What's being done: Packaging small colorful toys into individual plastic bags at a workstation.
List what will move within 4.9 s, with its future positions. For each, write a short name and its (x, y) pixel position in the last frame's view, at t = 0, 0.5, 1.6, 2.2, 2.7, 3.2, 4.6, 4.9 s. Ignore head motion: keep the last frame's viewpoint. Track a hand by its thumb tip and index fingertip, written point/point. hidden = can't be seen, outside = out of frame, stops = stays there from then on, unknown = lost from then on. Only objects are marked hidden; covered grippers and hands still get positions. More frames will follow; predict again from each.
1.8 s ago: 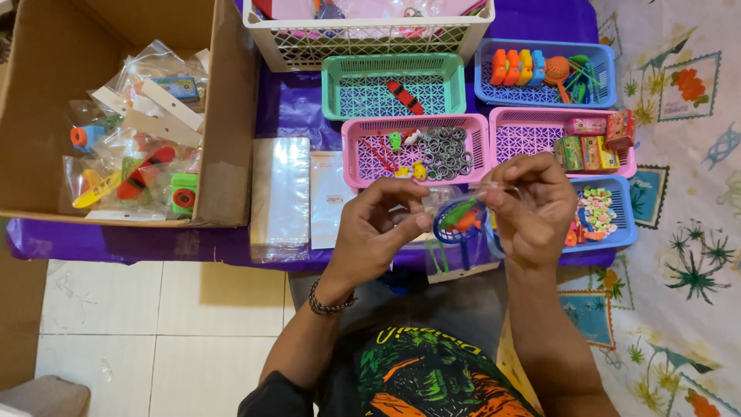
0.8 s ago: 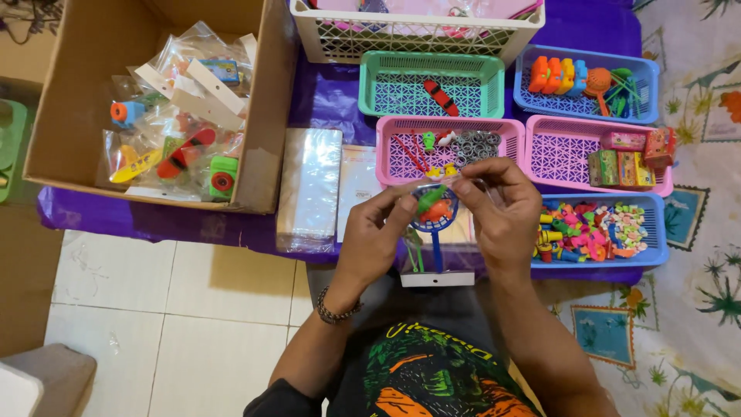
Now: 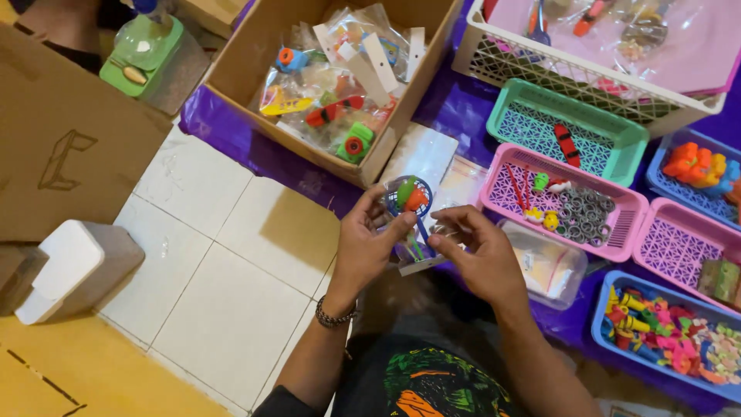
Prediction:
packaged blue toy net with fish: (411, 214) (358, 165) (320, 69) stops
small clear plastic bag: hidden hidden hidden hidden (538, 271) (537, 278) (548, 304) (551, 308)
left hand: (413, 215)/(391, 187) (359, 186)/(315, 151) (344, 104)/(301, 70) (544, 295)/(547, 275) (543, 286)/(540, 282) (534, 286)/(540, 274) (549, 290)/(552, 280) (559, 294)/(561, 284)
right hand: (428, 240)/(434, 214) (391, 203)/(399, 167) (452, 181)/(450, 155) (582, 301)/(582, 292) (544, 274)/(557, 277) (543, 277)/(556, 277) (562, 306)/(577, 289) (571, 303)/(570, 303)

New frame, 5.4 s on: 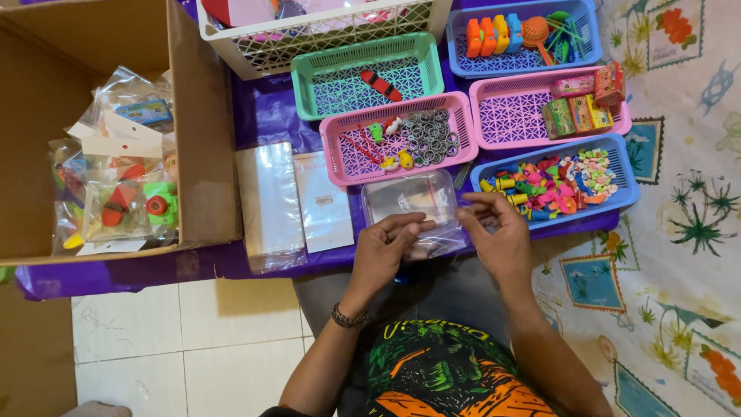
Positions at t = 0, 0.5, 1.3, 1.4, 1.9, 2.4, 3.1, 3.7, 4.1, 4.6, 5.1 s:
small clear plastic bag: (435, 236) (434, 224) (444, 251) (451, 254) (495, 257) (479, 259) (466, 242) (458, 236) (460, 234) (462, 239) (462, 248)
small red and blue toy stamp: hidden hidden hidden hidden hidden hidden hidden hidden (516, 217) (507, 216) (479, 223)
left hand: (421, 226)/(426, 211) (428, 228)/(429, 206) (426, 231)/(443, 226) (438, 233)/(453, 237) (484, 245)/(499, 236) (479, 241)/(490, 234) (457, 227)/(463, 223) (447, 225)/(451, 219) (442, 223)/(447, 217) (444, 227)/(449, 220) (457, 233)/(457, 208)
right hand: (458, 214)/(466, 199) (445, 225)/(449, 218) (478, 236)/(458, 224) (488, 238)/(463, 233) (507, 256)/(500, 247) (493, 250)/(495, 236) (485, 237)/(489, 219) (497, 213)/(489, 203) (537, 217)/(527, 204) (495, 227)/(511, 207) (476, 229)/(486, 219)

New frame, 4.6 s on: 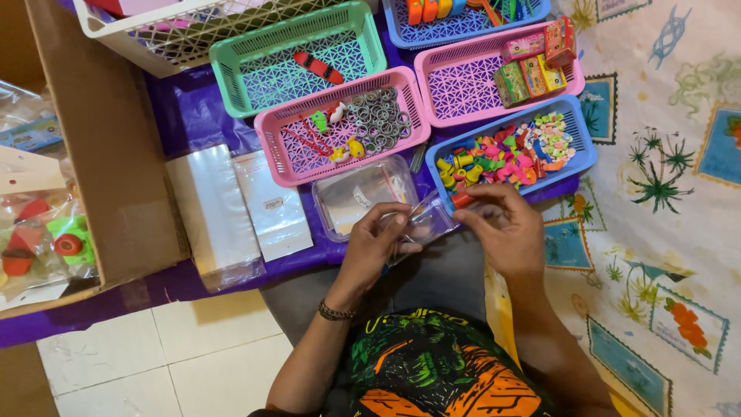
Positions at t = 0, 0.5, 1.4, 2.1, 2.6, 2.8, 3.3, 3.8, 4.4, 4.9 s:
small clear plastic bag: (421, 227) (422, 238) (415, 228) (410, 230) (412, 222) (414, 223) (421, 217) (416, 221) (416, 213) (416, 215)
small red and blue toy stamp: (463, 199) (436, 210) (423, 218) (420, 224) (418, 228) (417, 229) (421, 226) (418, 228) (408, 219) (409, 222)
left hand: (402, 218)/(407, 208) (415, 223)/(414, 195) (415, 221)/(407, 190) (417, 214)/(414, 206) (409, 216)/(405, 204) (409, 212)/(405, 199) (419, 225)/(405, 195) (419, 225)/(404, 190) (401, 219)/(388, 189) (396, 224)/(395, 186)
right hand: (452, 213)/(466, 190) (434, 216)/(443, 205) (428, 229)/(433, 217) (412, 255)/(414, 220) (413, 257)/(414, 230) (410, 249)/(411, 218) (429, 229)/(439, 220) (418, 243)/(419, 221) (460, 201)/(465, 193) (465, 202)/(463, 190)

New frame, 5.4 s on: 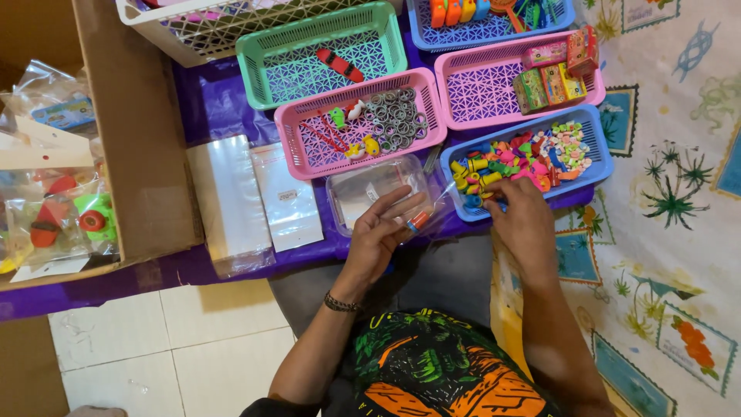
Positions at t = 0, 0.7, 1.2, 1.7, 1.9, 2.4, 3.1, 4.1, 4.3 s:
small clear plastic bag: (426, 214) (428, 214) (434, 220) (433, 220) (430, 223) (435, 225) (431, 233) (429, 219) (432, 222)
small red and blue toy stamp: (418, 220) (421, 221) (425, 229) (424, 230) (421, 234) (424, 235) (417, 245) (436, 230) (438, 231)
small red and yellow toy stamp: (491, 197) (478, 202) (471, 197) (466, 199) (466, 199) (448, 205) (424, 233) (415, 228) (418, 235)
left hand: (402, 223)/(408, 188) (411, 223)/(411, 186) (418, 231)/(419, 193) (417, 227)/(418, 193) (411, 224)/(416, 196) (407, 215)/(420, 197) (412, 220)/(422, 201) (409, 226)/(412, 195) (412, 218)/(414, 210)
right hand: (486, 203)/(489, 187) (480, 214)/(492, 192) (477, 204)/(488, 190) (471, 205)/(481, 192) (473, 206)/(482, 195) (450, 214)/(462, 207) (459, 229)/(439, 218) (452, 206)/(456, 198) (452, 205)/(454, 199)

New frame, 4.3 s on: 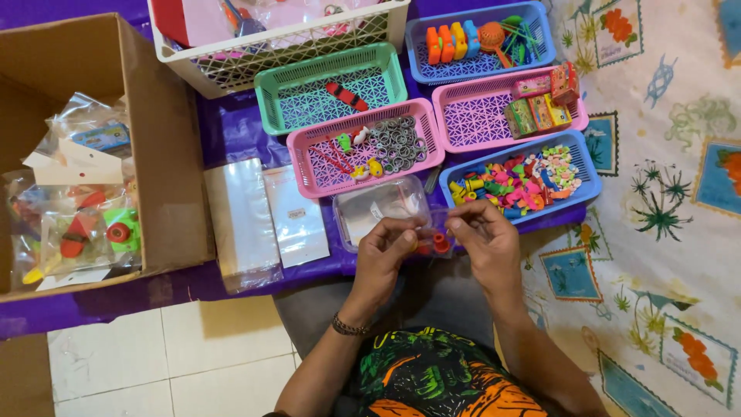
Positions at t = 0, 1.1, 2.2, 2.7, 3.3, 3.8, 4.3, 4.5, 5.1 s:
small clear plastic bag: (434, 235) (427, 275) (430, 335) (430, 339) (429, 346) (431, 341) (428, 336) (431, 335) (419, 316)
small red and blue toy stamp: (440, 243) (438, 280) (442, 347) (437, 352) (436, 359) (440, 358) (435, 350) (437, 348) (427, 327)
small red and yellow toy stamp: (421, 247) (415, 287) (419, 357) (419, 359) (418, 366) (419, 361) (419, 356) (420, 353) (408, 336)
left hand: (416, 231)/(416, 224) (390, 262)/(411, 242) (426, 330)/(434, 303) (429, 322)/(436, 310) (431, 326)/(437, 312) (436, 328)/(442, 317) (431, 325)/(439, 315) (430, 318)/(439, 312) (405, 296)/(417, 282)
right hand: (452, 218)/(454, 213) (443, 249)/(440, 247) (445, 300)/(442, 302) (429, 307)/(441, 279) (438, 318)/(442, 311) (440, 319)/(442, 320) (440, 302)/(441, 304) (440, 299)/(444, 301) (518, 262)/(527, 262)

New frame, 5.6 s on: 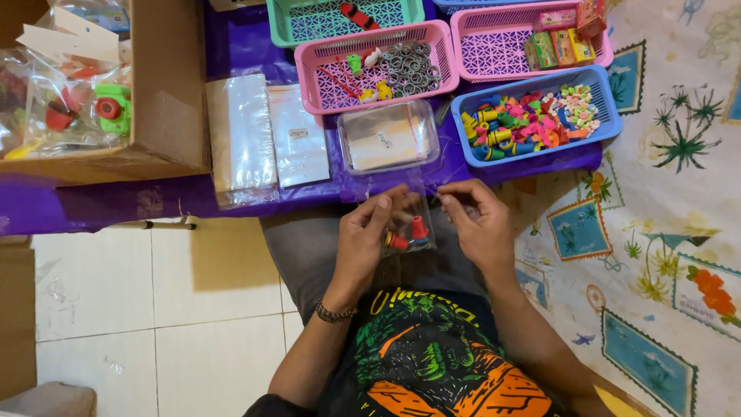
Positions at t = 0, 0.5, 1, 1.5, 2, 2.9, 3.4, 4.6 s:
small clear plastic bag: (409, 222) (408, 221) (408, 222) (420, 229) (415, 227) (413, 226) (415, 231) (421, 232)
small red and blue toy stamp: (418, 229) (418, 228) (416, 230) (429, 242) (422, 239) (422, 237) (424, 239) (435, 239)
small red and yellow toy stamp: (397, 241) (395, 236) (394, 237) (407, 247) (400, 244) (399, 243) (401, 246) (410, 248)
left hand: (387, 195)/(402, 185) (391, 199)/(402, 183) (388, 201)/(400, 186) (409, 213)/(420, 205) (399, 201)/(414, 192) (394, 201)/(410, 188) (401, 207)/(416, 192) (384, 202)/(391, 191)
right hand: (444, 194)/(440, 188) (461, 197)/(435, 187) (481, 181)/(462, 173) (441, 198)/(432, 182) (458, 190)/(454, 177) (458, 190)/(456, 181) (432, 206)/(432, 194) (444, 198)/(443, 191)

